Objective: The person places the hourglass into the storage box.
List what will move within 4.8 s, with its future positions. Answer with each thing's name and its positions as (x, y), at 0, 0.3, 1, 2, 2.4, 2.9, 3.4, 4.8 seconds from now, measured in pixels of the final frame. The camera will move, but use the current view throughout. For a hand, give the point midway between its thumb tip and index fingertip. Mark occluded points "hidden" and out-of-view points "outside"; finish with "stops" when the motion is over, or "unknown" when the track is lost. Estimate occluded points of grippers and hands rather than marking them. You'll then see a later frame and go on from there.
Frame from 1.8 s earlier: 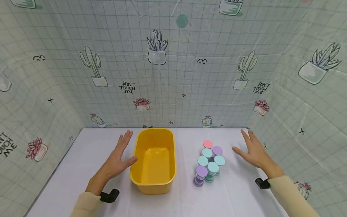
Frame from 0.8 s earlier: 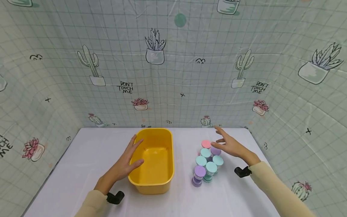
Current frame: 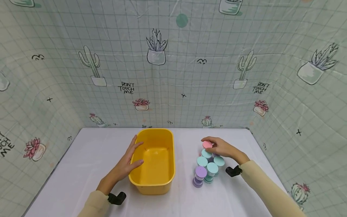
pink hourglass: (207, 147) (206, 147) (205, 140) (168, 126) (159, 133) (152, 142) (152, 146) (150, 147)
right hand: (204, 144) (204, 145) (203, 139) (166, 122) (156, 130) (150, 139) (150, 143) (148, 144)

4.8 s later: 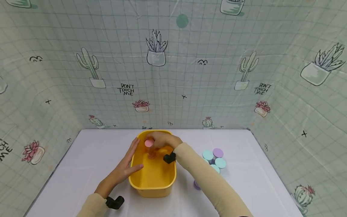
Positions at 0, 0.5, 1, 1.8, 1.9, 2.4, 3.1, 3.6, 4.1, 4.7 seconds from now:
purple hourglass: (217, 155) (217, 155) (217, 155) (217, 155) (217, 155) (217, 155) (217, 157) (218, 156) (218, 142) (196, 124)
right hand: (149, 146) (148, 146) (158, 135) (213, 146) (214, 149) (214, 153) (214, 154) (215, 150) (215, 136) (193, 118)

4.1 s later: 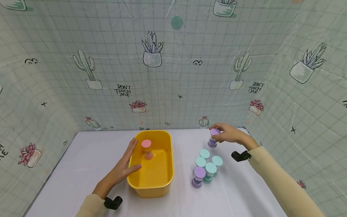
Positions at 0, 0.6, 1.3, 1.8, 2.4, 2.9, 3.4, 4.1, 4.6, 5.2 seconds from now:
purple hourglass: (214, 138) (191, 121) (169, 123) (161, 133) (157, 141) (157, 145) (158, 147) stops
right hand: (211, 134) (190, 117) (166, 118) (158, 129) (156, 137) (156, 142) (156, 144) (156, 146) (156, 146) (156, 141)

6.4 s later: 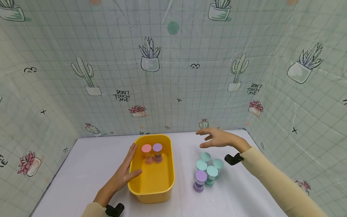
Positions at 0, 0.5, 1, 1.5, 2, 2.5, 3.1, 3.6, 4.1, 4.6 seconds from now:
mint green hourglass: (205, 158) (205, 158) (205, 158) (205, 158) (205, 157) (205, 157) (202, 146) (186, 137) (168, 136) (157, 147)
right hand: (199, 139) (203, 150) (203, 153) (202, 156) (202, 157) (203, 159) (200, 145) (183, 135) (166, 134) (154, 143)

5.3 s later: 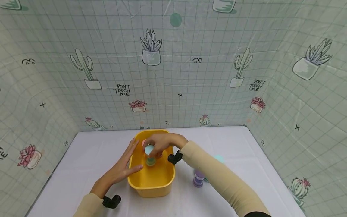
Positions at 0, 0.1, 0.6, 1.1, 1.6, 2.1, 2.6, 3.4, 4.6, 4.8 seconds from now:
right hand: (148, 155) (148, 156) (146, 158) (147, 158) (146, 155) (150, 152) (176, 136) (216, 157) (216, 161) (216, 160)

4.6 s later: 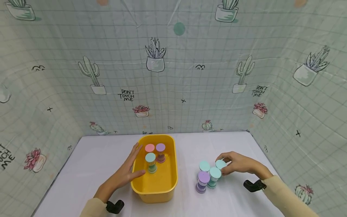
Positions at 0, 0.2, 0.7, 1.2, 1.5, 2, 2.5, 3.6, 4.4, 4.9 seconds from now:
mint green hourglass: (220, 166) (220, 166) (219, 147) (199, 131) (181, 131) (163, 146) (159, 157) (160, 162) stops
right hand: (219, 166) (219, 165) (218, 143) (200, 127) (180, 126) (162, 142) (158, 156) (160, 163) (160, 160) (162, 151)

